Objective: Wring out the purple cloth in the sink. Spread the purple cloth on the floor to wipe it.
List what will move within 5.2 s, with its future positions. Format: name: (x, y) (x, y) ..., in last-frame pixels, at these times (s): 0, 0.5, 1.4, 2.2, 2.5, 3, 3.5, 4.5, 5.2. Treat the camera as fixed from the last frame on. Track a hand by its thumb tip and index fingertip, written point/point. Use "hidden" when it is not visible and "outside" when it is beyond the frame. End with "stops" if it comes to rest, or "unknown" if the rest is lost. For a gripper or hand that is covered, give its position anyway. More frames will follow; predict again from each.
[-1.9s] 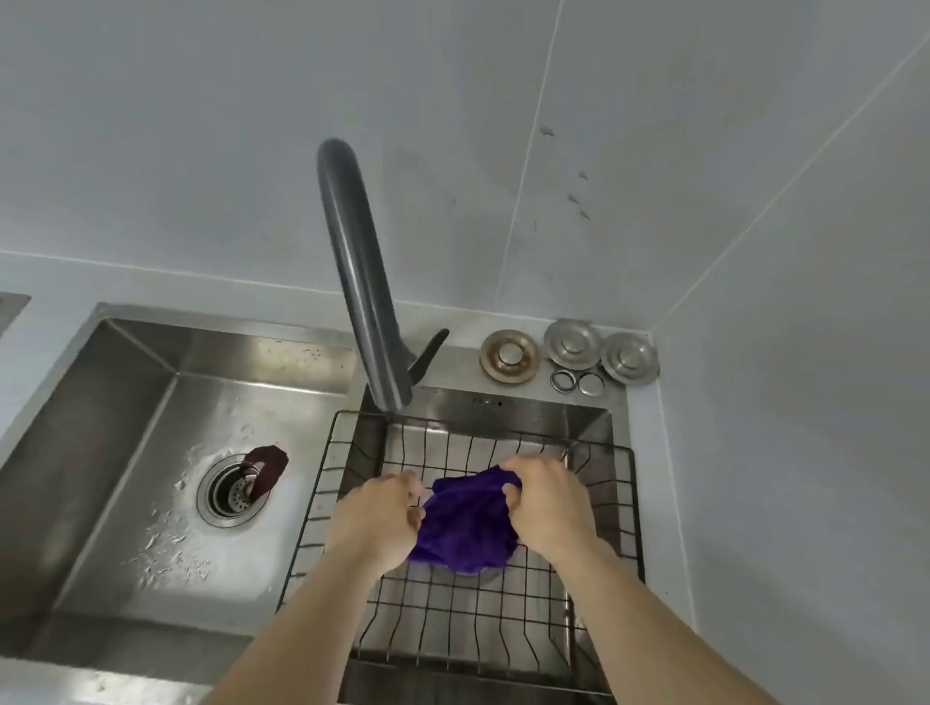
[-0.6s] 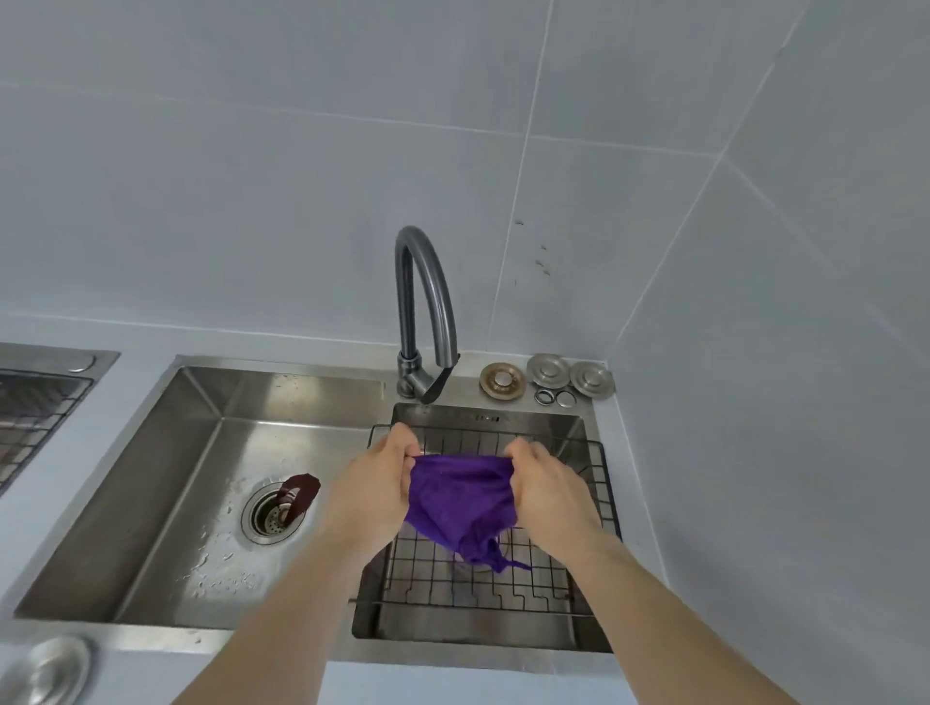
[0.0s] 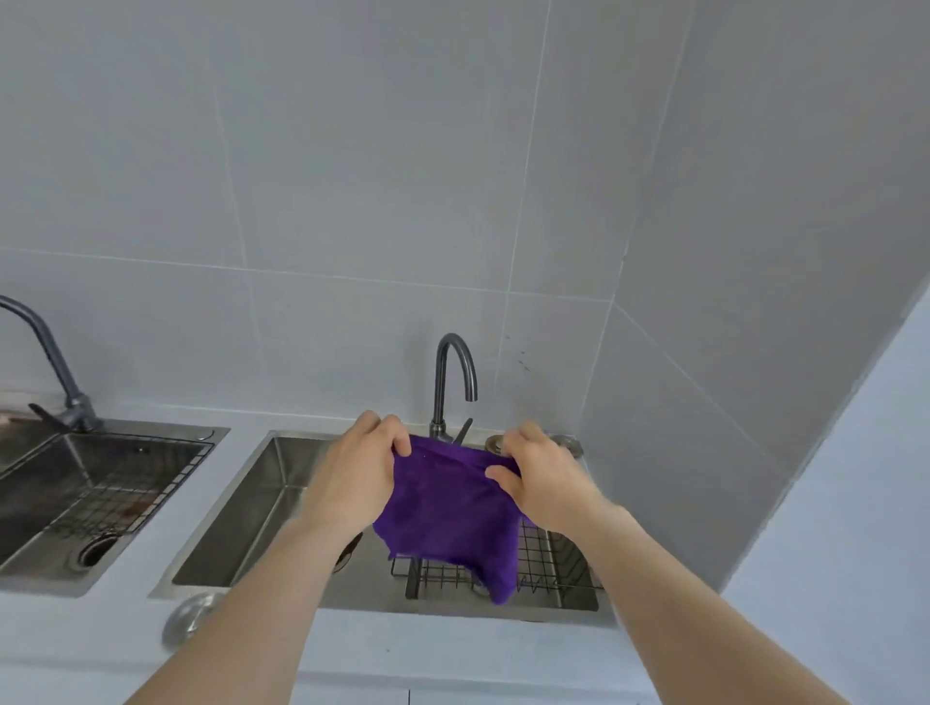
purple cloth: (449, 509) (470, 653) outside outside outside outside outside outside outside
left hand: (376, 451)/(403, 451) (358, 533)/(386, 529) outside outside outside outside outside outside outside
right hand: (489, 465)/(510, 463) (571, 541)/(564, 510) outside outside outside outside outside outside outside

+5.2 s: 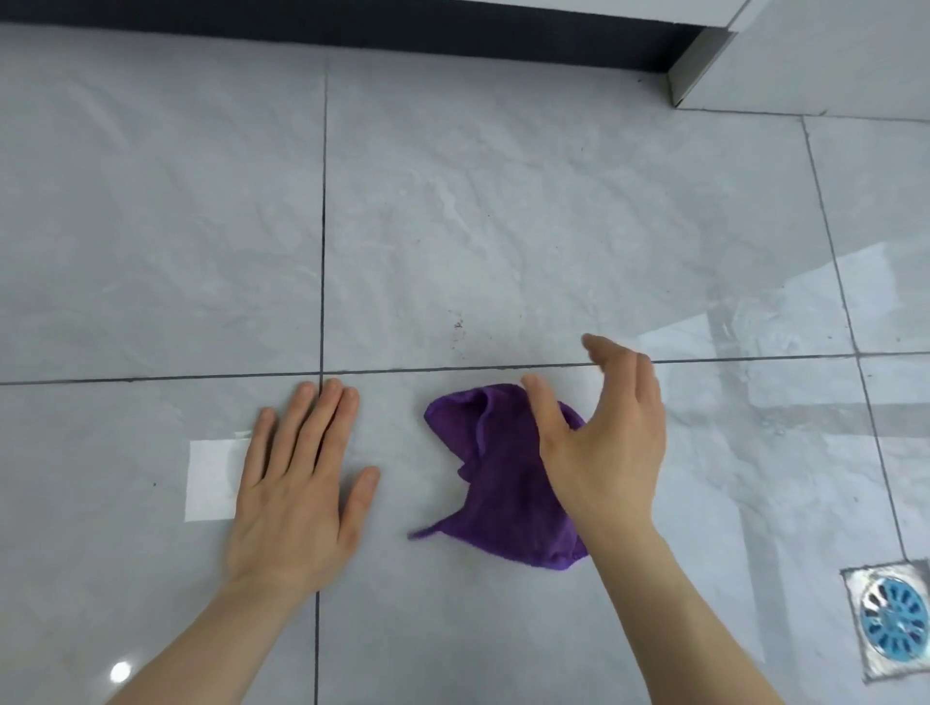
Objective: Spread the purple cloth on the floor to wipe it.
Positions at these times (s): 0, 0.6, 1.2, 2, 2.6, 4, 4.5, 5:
purple cloth: (511, 477) (573, 380) (478, 356) (483, 557) (470, 521) (529, 474) (563, 436) (456, 501)
left hand: (365, 469)/(342, 396) (376, 498)/(350, 420) stops
right hand: (525, 380)/(577, 347) (544, 374)/(557, 334) (439, 377)/(436, 325) (446, 619)/(460, 530) (459, 505)/(493, 478) (481, 471)/(486, 418) (519, 454)/(577, 398) (489, 535)/(454, 470)

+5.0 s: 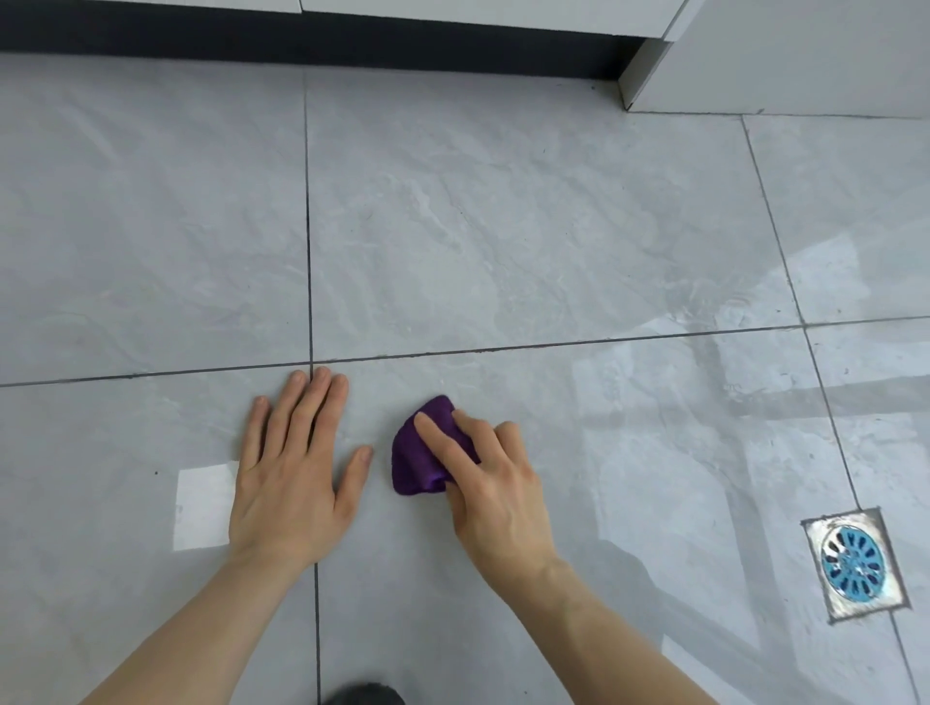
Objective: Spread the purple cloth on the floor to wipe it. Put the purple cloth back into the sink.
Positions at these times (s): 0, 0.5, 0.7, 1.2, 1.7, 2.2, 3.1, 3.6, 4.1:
purple cloth: (433, 446) (451, 469) (454, 475) (464, 499) hidden hidden hidden hidden hidden
left hand: (359, 448)/(331, 380) (426, 509)/(458, 426) (428, 514)/(450, 436) (435, 513)/(437, 465) unknown
right hand: (466, 477)/(429, 417) (427, 515)/(451, 443) (443, 516)/(452, 448) (460, 523)/(475, 470) unknown

